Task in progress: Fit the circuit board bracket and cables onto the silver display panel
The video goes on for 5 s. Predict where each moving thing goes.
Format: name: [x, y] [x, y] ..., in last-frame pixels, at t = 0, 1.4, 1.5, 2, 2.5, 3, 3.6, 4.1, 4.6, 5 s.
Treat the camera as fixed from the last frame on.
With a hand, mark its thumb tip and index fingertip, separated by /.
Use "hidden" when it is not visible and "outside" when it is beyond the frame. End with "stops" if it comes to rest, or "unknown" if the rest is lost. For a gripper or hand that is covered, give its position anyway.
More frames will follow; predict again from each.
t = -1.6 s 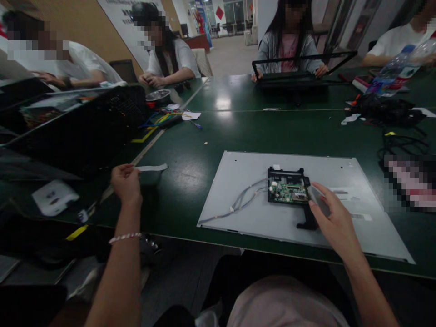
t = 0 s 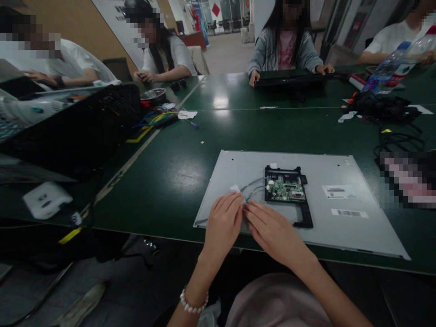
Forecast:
silver display panel: [296, 199] [296, 199] [296, 199] [296, 199] [298, 197] [290, 196] [279, 195] [266, 194] [258, 192] [252, 190]
black circuit board bracket with cables: [285, 187] [285, 187] [285, 187] [285, 187] [286, 186] [279, 186] [267, 184] [255, 183] [243, 182] [234, 181]
long white tape strip: [238, 194] [245, 199] [244, 198] [245, 199] [244, 199] [238, 198] [230, 196] [224, 194] [217, 190] [210, 188]
small white tape piece: [273, 166] [273, 166] [273, 166] [273, 166] [275, 165] [269, 165] [261, 163] [253, 162] [245, 161] [240, 160]
left hand: [241, 209]/[251, 200] [247, 204]/[246, 198] [244, 202]/[242, 194] [215, 203]/[209, 191] [205, 202]/[197, 190] [195, 200]/[187, 188] [214, 208]/[203, 195] [221, 209]/[211, 197] [226, 210]/[217, 197] [231, 209]/[221, 197]
right hand: [253, 226]/[241, 212] [353, 216]/[353, 189] [373, 204]/[380, 182] [390, 194]/[392, 178] [397, 191]/[393, 176] [388, 192]/[384, 176] [377, 193]/[371, 176] [358, 192]/[355, 174] [335, 196]/[334, 173] [319, 200]/[318, 175]

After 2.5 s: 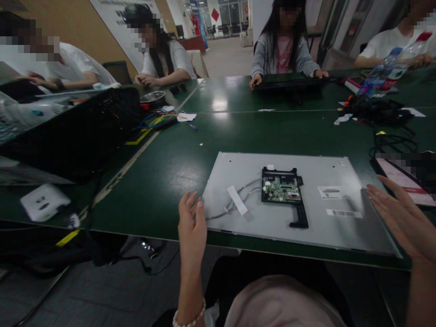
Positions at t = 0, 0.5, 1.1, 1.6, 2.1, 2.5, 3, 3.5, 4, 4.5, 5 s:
silver display panel: [292, 199] [284, 198] [273, 197] [260, 196] [251, 193] [243, 192] [237, 191] [232, 190] stops
black circuit board bracket with cables: [281, 188] [275, 188] [264, 186] [254, 185] [243, 184] [236, 182] [231, 181] [228, 180] [228, 181] [222, 179] [167, 161]
long white tape strip: [237, 201] [232, 199] [224, 197] [218, 196] [210, 192] [204, 189] [200, 189] [196, 188] [195, 188] [192, 186] hidden
small white tape piece: [270, 167] [265, 167] [257, 165] [249, 165] [242, 164] [236, 163] [232, 162] [230, 161] [230, 161] [226, 159] hidden
left hand: [200, 203]/[192, 192] [191, 201]/[183, 190] [208, 209]/[198, 196] [214, 210]/[205, 198] [219, 211]/[211, 199] [224, 210]/[215, 199] [229, 209]/[220, 197] [233, 205]/[224, 197] [242, 201]/[235, 201] [232, 195]/[226, 204] [170, 176]/[162, 186]
right hand: [380, 192]/[379, 178] [372, 193]/[370, 178] [362, 194]/[358, 178] [344, 193]/[343, 176] [323, 197]/[323, 175] [308, 201]/[308, 177] [298, 201]/[294, 179] [289, 203]/[285, 182] [288, 206]/[284, 184] [290, 207]/[283, 187] [293, 209]/[285, 188]

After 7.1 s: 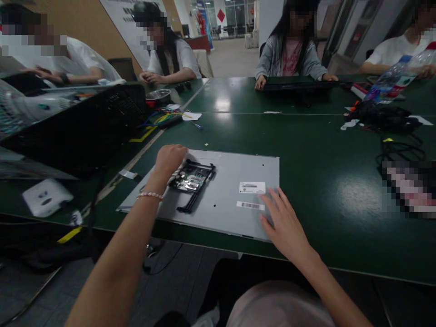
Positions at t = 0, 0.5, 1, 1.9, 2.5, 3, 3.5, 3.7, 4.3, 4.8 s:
silver display panel: [215, 192] [215, 192] [215, 192] [227, 193] [230, 194] [234, 196] [243, 198] [247, 198] [259, 200] [265, 202]
black circuit board bracket with cables: [192, 179] [192, 179] [192, 179] [204, 181] [206, 182] [212, 183] [218, 184] [221, 184] [231, 186] [237, 188]
right hand: [265, 216]/[260, 198] [264, 215]/[258, 196] [276, 203]/[281, 181] [331, 192]/[318, 176] [346, 195]/[328, 179] [349, 195]/[334, 181] [352, 197]/[342, 182] [352, 195]/[345, 183] [341, 197]/[357, 184] [343, 201]/[361, 185]

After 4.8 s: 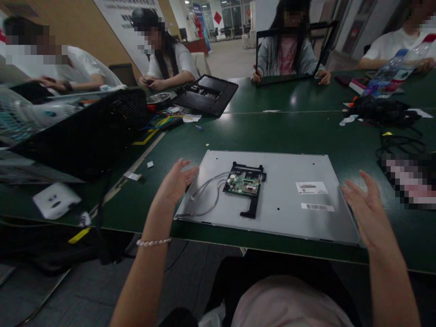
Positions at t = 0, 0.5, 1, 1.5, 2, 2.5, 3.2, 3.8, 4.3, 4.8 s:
silver display panel: [271, 194] [282, 195] [292, 193] [294, 194] [295, 194] [299, 193] stops
black circuit board bracket with cables: [245, 182] [256, 183] [267, 180] [270, 181] [271, 181] [271, 182] [271, 182] [275, 183] [291, 182] [293, 181]
left hand: [183, 160]/[192, 161] [196, 162]/[202, 162] [209, 163]/[214, 161] [214, 165]/[219, 162] [215, 165]/[217, 163] [217, 168]/[214, 164] [254, 189]/[247, 167] [263, 195]/[262, 167] [280, 195]/[277, 167] [285, 194]/[281, 167]
right hand: [345, 189]/[361, 174] [355, 188]/[373, 174] [359, 187]/[379, 172] unknown

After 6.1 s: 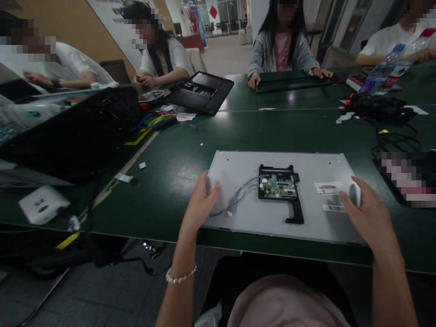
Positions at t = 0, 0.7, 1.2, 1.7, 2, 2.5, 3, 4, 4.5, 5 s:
small white tape piece: [142, 165] [142, 165] [142, 165] [141, 164] [140, 163] [142, 162] [216, 150] hidden hidden hidden
left hand: [218, 186]/[209, 171] [263, 198]/[258, 171] [267, 200]/[264, 173] [154, 163]/[153, 159] [138, 169]/[139, 172] [139, 165]/[142, 169] [211, 154]/[210, 156] [269, 168]/[269, 172] [268, 168]/[266, 172] [266, 168]/[265, 171]
right hand: [342, 194]/[351, 177] [304, 199]/[308, 176] [297, 204]/[297, 180] [301, 199]/[303, 180] [300, 198]/[302, 179] [301, 199]/[304, 177] [301, 197]/[307, 174] [306, 200]/[312, 176] unknown

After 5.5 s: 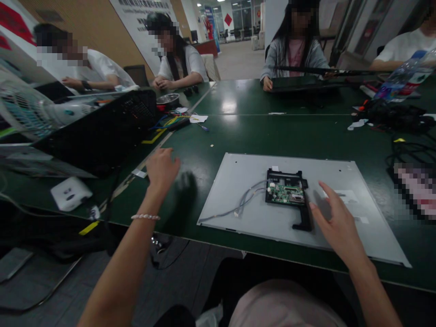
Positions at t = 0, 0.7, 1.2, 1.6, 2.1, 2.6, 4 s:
long white tape strip: [140, 174] [150, 167] [156, 163] [176, 170] [206, 182] [242, 195] [249, 198]
left hand: [180, 159]/[173, 151] [152, 173]/[147, 171] [159, 163]/[154, 162] [223, 180]/[227, 181] [248, 199]/[247, 182] [241, 208]/[238, 196] [246, 210]/[255, 203]
right hand: [313, 206]/[320, 184] [314, 208]/[319, 185] [312, 197]/[317, 178] [310, 198]/[319, 177] [309, 202]/[319, 180] [257, 206]/[245, 194] [264, 219]/[255, 214]

